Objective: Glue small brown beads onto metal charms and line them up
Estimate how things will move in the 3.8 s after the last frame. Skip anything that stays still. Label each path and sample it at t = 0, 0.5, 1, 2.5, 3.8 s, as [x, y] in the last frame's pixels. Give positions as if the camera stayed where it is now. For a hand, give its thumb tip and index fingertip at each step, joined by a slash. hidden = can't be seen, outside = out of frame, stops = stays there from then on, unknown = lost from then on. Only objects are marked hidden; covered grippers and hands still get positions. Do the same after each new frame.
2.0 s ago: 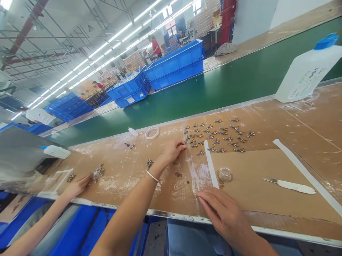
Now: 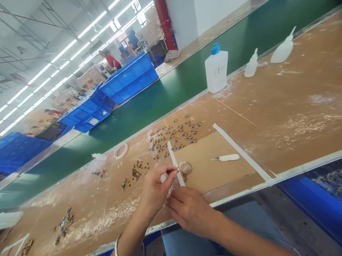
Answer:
blue and gold metal charm: [177, 170] [182, 165] [156, 183] [160, 190] [159, 211]
small brown bead: hidden hidden hidden [161, 190] [159, 211]
left hand: [175, 171]/[177, 171] [180, 166]/[183, 169] [155, 184]/[154, 183] [159, 190]/[160, 191] [156, 214]/[158, 213]
right hand: [169, 206]/[170, 209] [169, 206]/[170, 208] [169, 204]/[170, 208] [168, 209]/[168, 205] [165, 212]/[160, 214]

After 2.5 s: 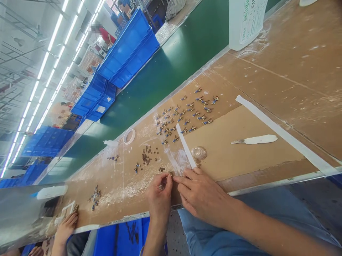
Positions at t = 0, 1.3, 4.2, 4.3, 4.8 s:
blue and gold metal charm: [171, 174] [170, 200] hidden hidden hidden
blue and gold metal charm: hidden hidden [139, 181] [138, 183] [143, 190]
small brown bead: [172, 175] [170, 201] hidden hidden hidden
left hand: [170, 175]/[171, 175] [168, 202]/[170, 200] [138, 181]/[141, 178] [138, 184]/[141, 181] [141, 191]/[144, 187]
right hand: [180, 194]/[180, 190] [176, 205]/[171, 205] [201, 196]/[192, 189] [180, 194]/[169, 189] [174, 178]/[161, 177]

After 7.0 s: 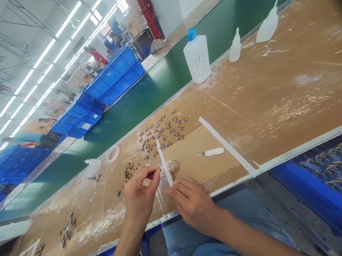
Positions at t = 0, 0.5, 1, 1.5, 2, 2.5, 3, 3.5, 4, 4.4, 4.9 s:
blue and gold metal charm: [160, 169] [139, 204] [143, 203] [150, 196] [152, 193] [152, 192] [150, 195] [148, 208] [140, 189] [163, 121] hidden
small brown bead: [150, 201] [150, 201] [150, 201] [151, 197] [153, 194] [153, 192] [151, 196] [150, 208] hidden hidden hidden
left hand: [158, 172]/[160, 171] [139, 207]/[138, 206] [142, 206]/[143, 205] [147, 196]/[150, 197] [150, 194]/[152, 196] [151, 193]/[153, 196] [149, 197]/[150, 198] [147, 214]/[146, 210] [139, 190]/[141, 190] [164, 120]/[163, 122] [141, 149]/[143, 151]
right hand: [175, 196]/[168, 197] [165, 203]/[156, 201] [165, 199]/[153, 197] [167, 199]/[159, 205] [165, 200]/[155, 200] [165, 201]/[156, 200] [162, 198]/[154, 199] [152, 208]/[149, 210] [156, 207]/[149, 205] [164, 200]/[160, 202] [167, 203]/[158, 203]

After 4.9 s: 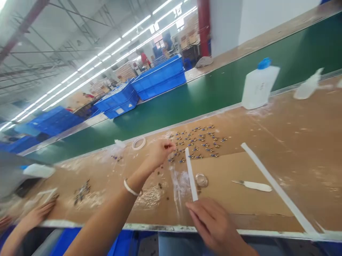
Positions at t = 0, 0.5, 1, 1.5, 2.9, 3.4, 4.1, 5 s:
blue and gold metal charm: [136, 182] [136, 182] [136, 182] [136, 182] [137, 183] [143, 184] [190, 179] [190, 173]
left hand: [174, 148]/[175, 150] [146, 196]/[150, 197] [163, 207]/[168, 202] [164, 206]/[169, 201] [136, 183]/[136, 182] [142, 186]/[145, 185] [191, 180]/[190, 178] [195, 174]/[195, 177]
right hand: [195, 211]/[186, 206] [190, 214]/[182, 211] [190, 213]/[182, 210] [190, 214]/[182, 211] [190, 214]/[182, 211] [190, 216]/[183, 211] [191, 208]/[190, 213] [193, 209]/[192, 212]

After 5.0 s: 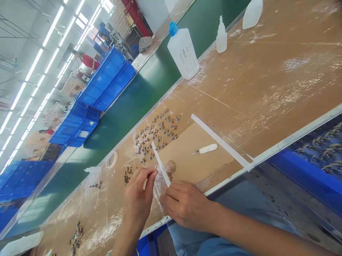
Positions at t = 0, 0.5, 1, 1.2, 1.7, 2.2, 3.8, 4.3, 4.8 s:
blue and gold metal charm: [157, 170] [149, 199] [150, 198] [150, 198] [152, 195] [150, 212] [136, 153] stops
bunch of metal charms: [76, 238] [76, 238] [76, 238] [76, 238] [76, 238] [76, 238] [67, 254] [79, 233] [114, 207]
small brown bead: [152, 201] [152, 201] [152, 198] [152, 198] [153, 196] [151, 212] hidden hidden hidden
left hand: [155, 172]/[157, 173] [146, 203]/[149, 201] [148, 201]/[151, 199] [148, 201]/[151, 199] [149, 200]/[154, 199] [149, 218]/[148, 215] [74, 236]/[72, 240] [84, 224]/[83, 223] [116, 203]/[117, 196]
right hand: [166, 203]/[167, 205] [166, 204]/[161, 204] [166, 203]/[162, 205] [166, 203]/[162, 204] [166, 204]/[162, 204] [157, 211]/[153, 212] unknown

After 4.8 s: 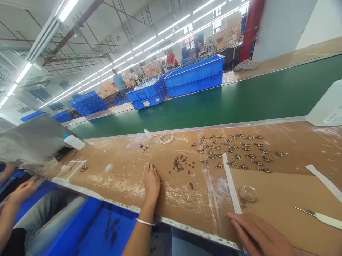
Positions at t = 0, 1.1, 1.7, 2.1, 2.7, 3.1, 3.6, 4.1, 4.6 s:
bunch of metal charms: [150, 169] [161, 174] stops
blue and gold metal charm: hidden hidden hidden hidden [173, 188] [194, 192] [244, 182] [254, 182] [257, 183]
left hand: [152, 168]/[153, 163] [178, 170]/[182, 170] [194, 191]/[200, 193] [173, 189]/[176, 191] [171, 189]/[175, 187] [190, 191]/[190, 189] [242, 182]/[243, 182] [253, 182]/[251, 185] [258, 182]/[254, 186]

